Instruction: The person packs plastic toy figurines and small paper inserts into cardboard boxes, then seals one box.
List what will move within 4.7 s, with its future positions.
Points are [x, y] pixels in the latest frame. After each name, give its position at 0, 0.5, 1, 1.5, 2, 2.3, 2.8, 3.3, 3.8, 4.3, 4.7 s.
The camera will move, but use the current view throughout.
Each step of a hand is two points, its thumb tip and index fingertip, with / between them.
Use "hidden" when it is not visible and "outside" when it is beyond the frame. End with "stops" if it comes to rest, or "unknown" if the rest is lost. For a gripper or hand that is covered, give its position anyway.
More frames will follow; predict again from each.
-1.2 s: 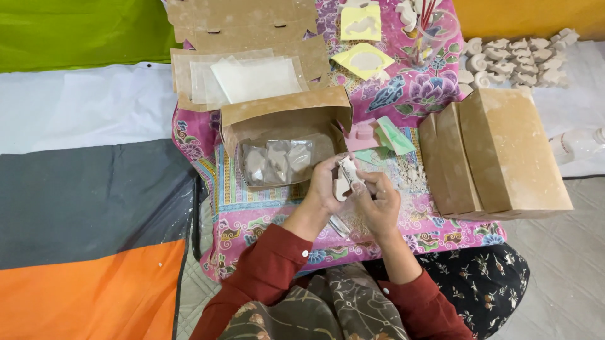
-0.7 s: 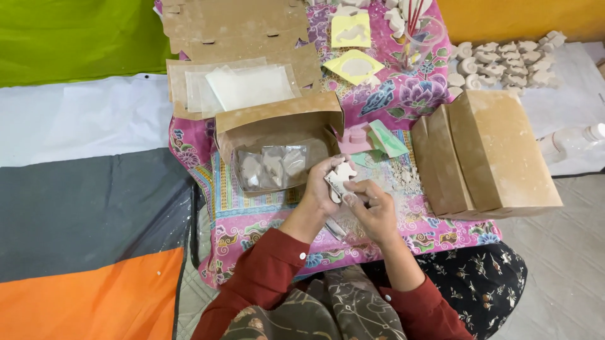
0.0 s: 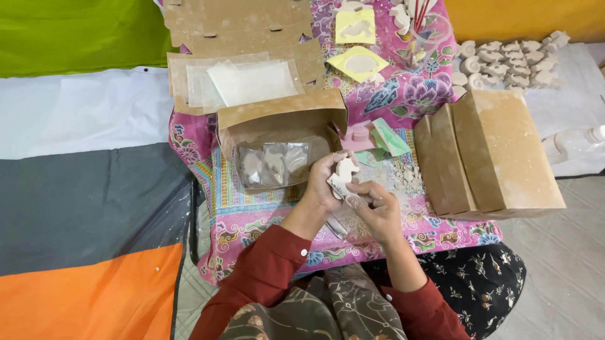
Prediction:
white plaster seahorse figurine: [343, 176] [348, 179] [345, 176] [348, 179] [347, 178] [347, 178] [345, 176] [339, 167] [334, 169] [331, 168] [339, 170]
small rolled piece of sandpaper: [341, 189] [357, 178] [344, 187] [355, 179] [350, 184] [353, 177] [362, 170] [357, 171] [359, 174] [354, 176] [347, 183]
left hand: [346, 156]/[352, 154] [348, 157]/[355, 154] [348, 156]/[354, 154] [349, 157]/[356, 155] [349, 157]/[356, 155] [348, 157]/[354, 154] [350, 151]/[357, 149] [349, 146]/[355, 142] [344, 147]/[349, 144] [340, 147]/[343, 145] [349, 150]/[354, 147]
right hand: [349, 195]/[350, 183] [361, 185]/[362, 174] [353, 193]/[354, 181] [357, 187]/[359, 175] [357, 191]/[358, 179] [359, 188]/[359, 178] [363, 178]/[365, 168] [361, 177]/[359, 173] [367, 184]/[365, 179] [365, 189]/[363, 185] [355, 190]/[352, 184]

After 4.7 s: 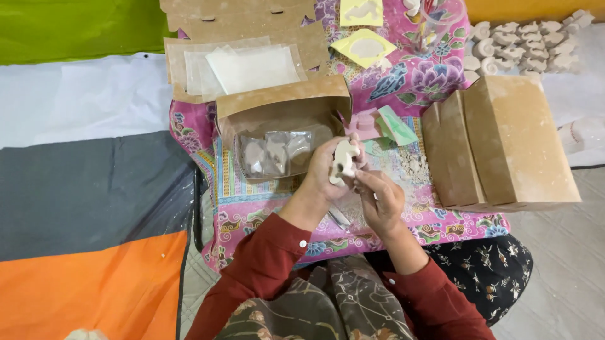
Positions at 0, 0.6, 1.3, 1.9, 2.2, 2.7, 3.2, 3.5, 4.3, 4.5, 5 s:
white plaster seahorse figurine: [342, 161] [347, 164] [344, 168] [345, 169] [343, 162] [335, 164] [332, 166] [327, 161] [333, 157] [342, 167] [342, 167]
small rolled piece of sandpaper: [351, 174] [347, 174] [354, 159] [357, 155] [350, 161] [356, 152] [345, 157] [342, 156] [372, 155] [354, 156] [347, 154]
left hand: [353, 139]/[358, 136] [350, 142]/[359, 144] [350, 147]/[360, 141] [348, 145]/[358, 140] [346, 139]/[355, 136] [335, 143]/[345, 140] [334, 142]/[345, 140] [325, 138]/[340, 138] [347, 171]/[346, 138] [346, 191]/[351, 155] [342, 181]/[345, 158]
right hand: [359, 181]/[356, 175] [355, 182]/[355, 172] [362, 176]/[361, 168] [364, 169]/[365, 158] [356, 174]/[357, 164] [360, 167]/[362, 159] [356, 166]/[353, 164] [356, 167]/[350, 164] [376, 165]/[382, 151] [366, 166]/[367, 155] [361, 169]/[361, 156]

